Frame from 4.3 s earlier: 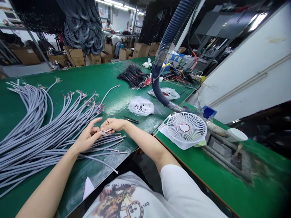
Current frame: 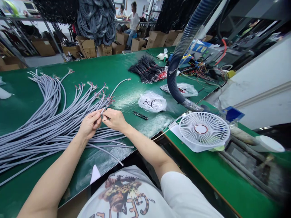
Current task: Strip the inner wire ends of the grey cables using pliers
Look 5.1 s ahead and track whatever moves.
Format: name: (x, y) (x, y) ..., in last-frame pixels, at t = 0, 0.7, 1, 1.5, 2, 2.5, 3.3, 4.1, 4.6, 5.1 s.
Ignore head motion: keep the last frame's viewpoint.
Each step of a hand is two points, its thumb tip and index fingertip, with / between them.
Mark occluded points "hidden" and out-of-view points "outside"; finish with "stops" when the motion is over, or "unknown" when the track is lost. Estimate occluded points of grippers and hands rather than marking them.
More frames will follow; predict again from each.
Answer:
grey multi-core cable: (101, 113) (103, 113) (104, 114) (110, 120) (111, 121) (113, 122) (113, 127) (114, 129) (114, 130) (112, 127)
small black pliers: (140, 115) (140, 115) (140, 115) (138, 115) (124, 118) (117, 124) (117, 126) (115, 130) (115, 131) (116, 121)
thin black pick tool: (107, 117) (113, 116) (129, 117) (141, 121) stops
left hand: (101, 113)/(105, 111) (101, 113)/(105, 114) (104, 115)/(106, 117) (111, 120)/(112, 122) (111, 120)/(110, 126) (113, 121)/(110, 128) (115, 124)/(110, 131) (116, 127)/(110, 134) (117, 128)/(110, 135) (114, 124)/(111, 132)
right hand: (104, 116)/(104, 120) (112, 117)/(112, 120) (129, 118)/(128, 118) (139, 117)/(138, 113) (131, 122)/(128, 120) (118, 129)/(117, 129) (120, 127)/(119, 128) (120, 129)/(121, 130) (122, 131)/(122, 131) (119, 125)/(118, 127)

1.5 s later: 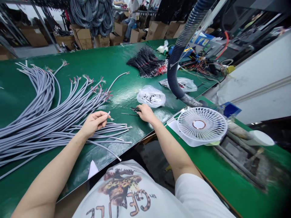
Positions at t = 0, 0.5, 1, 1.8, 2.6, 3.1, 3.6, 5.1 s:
grey multi-core cable: (107, 115) (108, 116) (110, 118) (111, 122) stops
small black pliers: (136, 110) (122, 112) (112, 120) (113, 122) (110, 126) (111, 127) (113, 116) (107, 113)
left hand: (108, 115)/(109, 118) (108, 115)/(107, 122) (110, 116)/(107, 124) (112, 120)/(107, 127) (114, 123)/(107, 129) (114, 124)/(107, 130) (111, 120)/(108, 127) (113, 123)/(110, 128)
right hand: (138, 112)/(136, 108) (129, 117)/(126, 115) (116, 124)/(114, 125) (118, 122)/(116, 123) (117, 124)/(118, 125) (120, 127)/(120, 126) (116, 120)/(116, 122) (114, 121)/(117, 124)

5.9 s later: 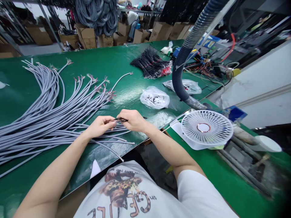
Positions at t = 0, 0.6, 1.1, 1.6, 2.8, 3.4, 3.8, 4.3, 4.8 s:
grey multi-core cable: (114, 121) (109, 114) (112, 118) (113, 118) (113, 117) (113, 116) (113, 119) (116, 120) (114, 118)
small black pliers: (122, 119) (122, 110) (127, 112) (125, 112) (117, 119) (117, 119) (122, 118) (156, 96) (126, 116)
left hand: (117, 124)/(116, 127) (110, 116)/(110, 113) (117, 121)/(116, 121) (113, 118)/(114, 119) (111, 116)/(110, 116) (111, 117)/(110, 117) (113, 118)/(112, 118) (119, 124)/(118, 119) (116, 120)/(117, 119)
right hand: (121, 120)/(117, 121) (113, 114)/(114, 117) (116, 114)/(118, 119) (115, 115)/(115, 117) (117, 122)/(116, 114) (116, 120)/(115, 117) (116, 119)/(115, 114) (154, 99)/(155, 99) (118, 117)/(118, 116)

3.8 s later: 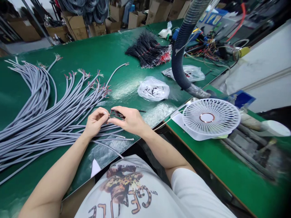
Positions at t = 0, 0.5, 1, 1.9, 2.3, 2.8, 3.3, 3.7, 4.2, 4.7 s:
grey multi-core cable: (108, 117) (111, 118) (109, 116) (103, 111) (104, 113) (105, 114) (104, 113) (104, 115) (105, 119) (103, 122)
small black pliers: (117, 115) (154, 87) (121, 113) (117, 109) (116, 105) (115, 111) (112, 111) (118, 113) (114, 117) (114, 120)
left hand: (108, 117)/(106, 116) (115, 122)/(113, 117) (111, 118)/(112, 117) (105, 111)/(102, 111) (105, 118)/(104, 115) (108, 116)/(107, 115) (107, 116)/(109, 112) (108, 118)/(110, 115) (110, 121)/(107, 126) (104, 119)/(106, 115)
right hand: (110, 117)/(109, 111) (152, 91)/(152, 91) (112, 115)/(112, 114) (106, 110)/(108, 112) (106, 107)/(107, 109) (105, 110)/(106, 113) (103, 112)/(107, 112) (113, 115)/(112, 112) (110, 120)/(108, 117) (108, 123)/(107, 121)

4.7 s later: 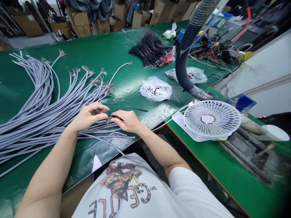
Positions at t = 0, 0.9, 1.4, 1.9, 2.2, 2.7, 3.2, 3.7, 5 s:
grey multi-core cable: (106, 118) (104, 123) (111, 123) (112, 126) (111, 121) (112, 119) (112, 114) (108, 113) hidden
small black pliers: (117, 117) (121, 109) (161, 88) (122, 120) (123, 115) (125, 110) (122, 114) (116, 115) (134, 112)
left hand: (108, 115)/(109, 111) (107, 110)/(108, 110) (112, 125)/(113, 122) (113, 128)/(114, 128) (112, 122)/(112, 122) (113, 120)/(113, 120) (113, 116)/(112, 117) (109, 115)/(112, 113) unknown
right hand: (111, 120)/(110, 117) (111, 113)/(111, 113) (156, 90)/(160, 85) (114, 120)/(109, 120) (114, 117)/(115, 121) (117, 111)/(119, 116) (116, 114)/(117, 118) (111, 115)/(110, 111) (130, 113)/(130, 110)

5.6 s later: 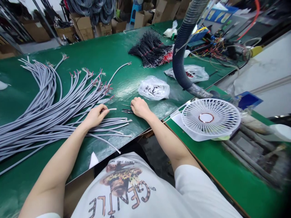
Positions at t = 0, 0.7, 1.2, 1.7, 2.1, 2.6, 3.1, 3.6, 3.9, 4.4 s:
thin black pick tool: (128, 105) (110, 108) (102, 114) (104, 112) (98, 117) (103, 112) (105, 112) (97, 119) (105, 114) (104, 113)
right hand: (132, 105)/(132, 106) (112, 111)/(112, 110) (116, 116)/(114, 117) (117, 115)/(114, 115) (111, 118)/(108, 118) (115, 115)/(112, 113) (113, 113)/(111, 114) (111, 119)/(109, 122) (116, 116)/(113, 116) (115, 116)/(112, 116)

